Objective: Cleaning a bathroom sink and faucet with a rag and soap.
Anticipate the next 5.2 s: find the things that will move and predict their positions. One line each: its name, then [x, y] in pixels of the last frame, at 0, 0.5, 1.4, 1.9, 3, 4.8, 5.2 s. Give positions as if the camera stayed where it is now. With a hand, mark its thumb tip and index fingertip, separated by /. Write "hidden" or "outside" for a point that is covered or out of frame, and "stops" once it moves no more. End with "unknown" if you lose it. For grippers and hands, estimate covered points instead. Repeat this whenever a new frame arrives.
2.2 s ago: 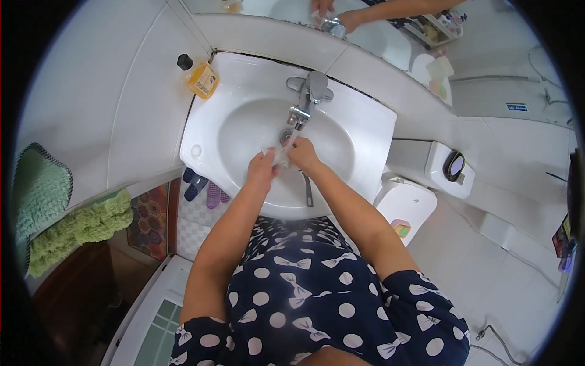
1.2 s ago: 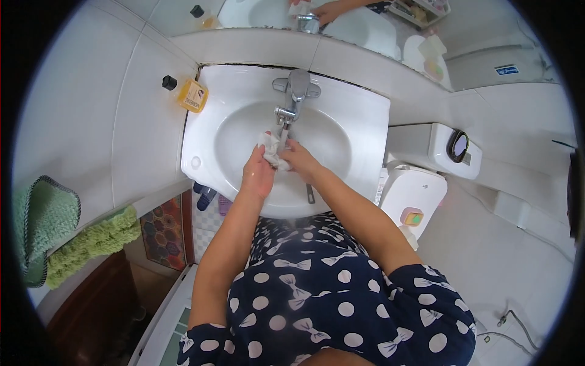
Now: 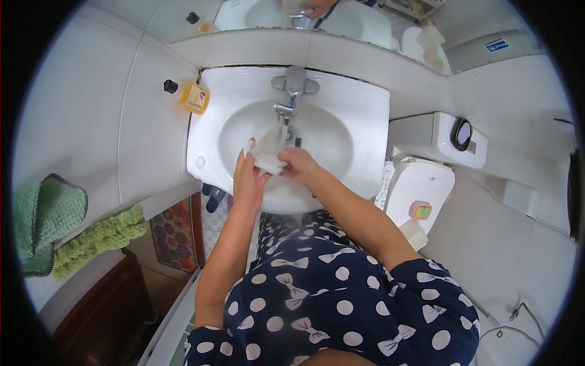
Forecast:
small white rag: [267, 155] [266, 160] [284, 162] [274, 157] [274, 161] [276, 187] [278, 170]
left hand: [250, 153]/[256, 141] [254, 156]/[269, 152] [263, 153]/[278, 158] [259, 143]/[282, 139] [270, 150]/[282, 146] [263, 172]/[271, 165] [270, 164]/[273, 154]
right hand: [277, 152]/[274, 148] [233, 177]/[239, 171] [293, 145]/[294, 137] [281, 188]/[275, 170] [268, 147]/[276, 148] [245, 154]/[244, 159] [277, 151]/[278, 150]

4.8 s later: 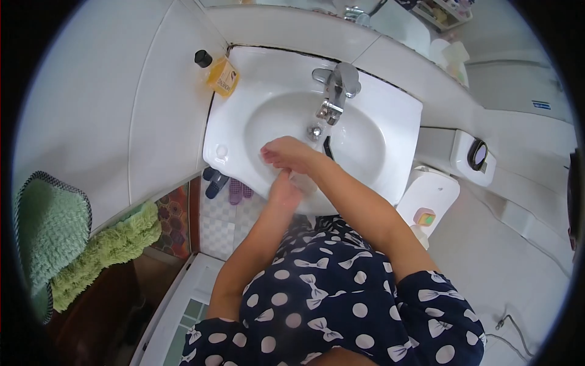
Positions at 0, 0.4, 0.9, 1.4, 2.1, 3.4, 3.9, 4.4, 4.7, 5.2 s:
small white rag: [302, 183] [306, 165] [320, 146] [313, 148] [306, 144] [297, 137] [302, 147] [307, 158] [310, 154] [322, 154]
left hand: [289, 164]/[298, 159] [300, 158]/[303, 148] [308, 132]/[322, 129] [295, 129]/[313, 127] [302, 128]/[311, 128] [287, 117]/[299, 125] [280, 110]/[290, 131] [292, 132]/[297, 150] [293, 134]/[305, 136] [328, 154]/[320, 137]
right hand: [275, 143]/[273, 148] [309, 145]/[308, 143] [351, 125]/[359, 102] [354, 129]/[358, 99] [311, 159]/[310, 155] [299, 161]/[296, 156] [322, 161]/[317, 156] [323, 168]/[319, 165] [329, 168]/[322, 150] [335, 162]/[330, 153]

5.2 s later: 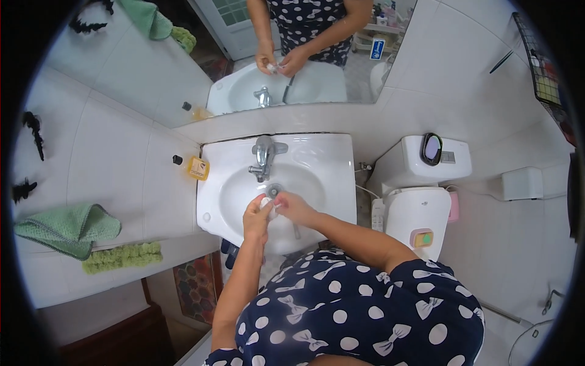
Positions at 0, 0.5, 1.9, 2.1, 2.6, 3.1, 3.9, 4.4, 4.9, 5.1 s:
small white rag: [268, 205] [278, 200] [293, 147] [262, 144] [264, 133] [258, 138] [256, 138] [264, 133] [276, 152] [280, 144]
left hand: [270, 203]/[265, 194] [264, 207]/[260, 207] [261, 220]/[264, 216] [259, 224]/[262, 220] [256, 228]/[258, 223] [253, 226]/[256, 220] [253, 225]/[255, 221] [252, 226]/[255, 222] [256, 228]/[258, 224] [258, 227]/[260, 222]
right hand: [279, 209]/[275, 203] [299, 190]/[300, 191] [300, 154]/[293, 148] [269, 162]/[262, 156] [266, 133]/[266, 134] [258, 134]/[258, 134] [260, 140]/[258, 139] [267, 133]/[265, 130] [266, 174]/[262, 168] [272, 167]/[265, 162]

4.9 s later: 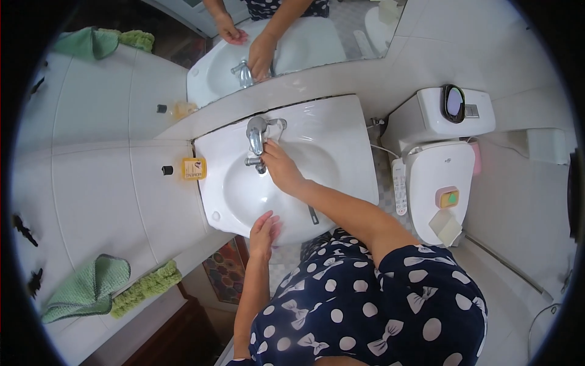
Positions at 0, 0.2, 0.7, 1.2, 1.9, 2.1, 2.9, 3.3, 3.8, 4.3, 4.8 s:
small white rag: [272, 134] [275, 123] [269, 156] [272, 135] [290, 109] [277, 127] [265, 114] [245, 121] [251, 121] [259, 114] [252, 119]
left hand: [269, 219]/[271, 213] [272, 217]/[273, 211] [272, 220]/[274, 214] [267, 228]/[268, 221] [267, 221]/[269, 215] [262, 218]/[262, 211] [258, 214]/[254, 211] stops
right hand: [266, 161]/[260, 156] [272, 150]/[262, 147] [274, 151]/[269, 147] [282, 132]/[271, 121] [278, 125]/[271, 117] [287, 132]/[278, 126] [264, 119]/[271, 112] [251, 120]/[253, 123] [252, 122]/[257, 116] [262, 116]/[267, 111] [264, 137]/[266, 135]

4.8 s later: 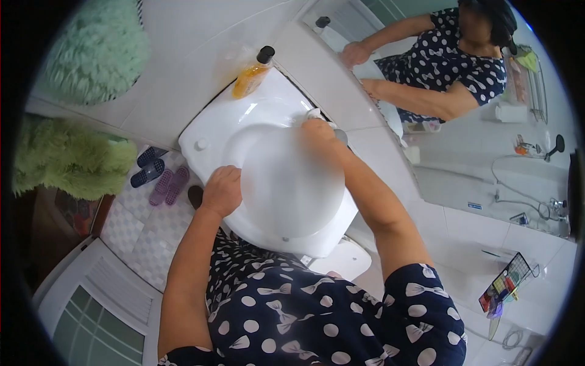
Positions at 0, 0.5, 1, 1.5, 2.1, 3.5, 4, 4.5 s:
small white rag: [317, 116] [300, 114] [251, 163] [299, 138] [300, 120] [304, 141] [304, 129] [308, 136]
left hand: [242, 185]/[245, 181] [241, 185]/[242, 183] [251, 179]/[248, 160] [294, 135]/[297, 123] [292, 147]/[303, 128] [294, 150]/[306, 151] [287, 140]/[304, 141] [291, 147]/[309, 147]
right hand: [307, 136]/[307, 135] [305, 120]/[306, 119] [260, 168]/[258, 162] [307, 210]/[310, 195] [294, 240]/[298, 229] [292, 234]/[293, 227] stops

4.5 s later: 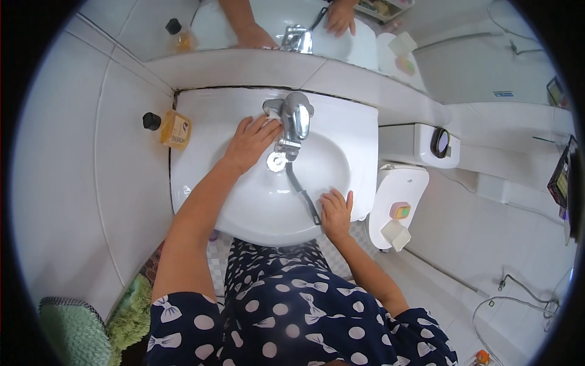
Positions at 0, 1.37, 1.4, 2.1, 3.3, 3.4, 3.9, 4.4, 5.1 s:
small white rag: [272, 117] [317, 119] [314, 119] [306, 121] [324, 121] [324, 120] [321, 100] [331, 108] [298, 91]
left hand: [265, 140]/[281, 126] [266, 205]/[269, 195] [263, 206]/[266, 196] [255, 196]/[257, 187] [253, 197]/[256, 189] [256, 199]/[258, 191] [251, 201]/[253, 192] [246, 199]/[248, 190] [252, 201]/[254, 192]
right hand: [325, 207]/[323, 199] [314, 128]/[316, 118] [311, 128]/[313, 119] [301, 134]/[299, 125] [314, 133]/[313, 121] [307, 133]/[305, 122] [327, 104]/[324, 99] [336, 115]/[334, 111] [311, 109]/[301, 97]

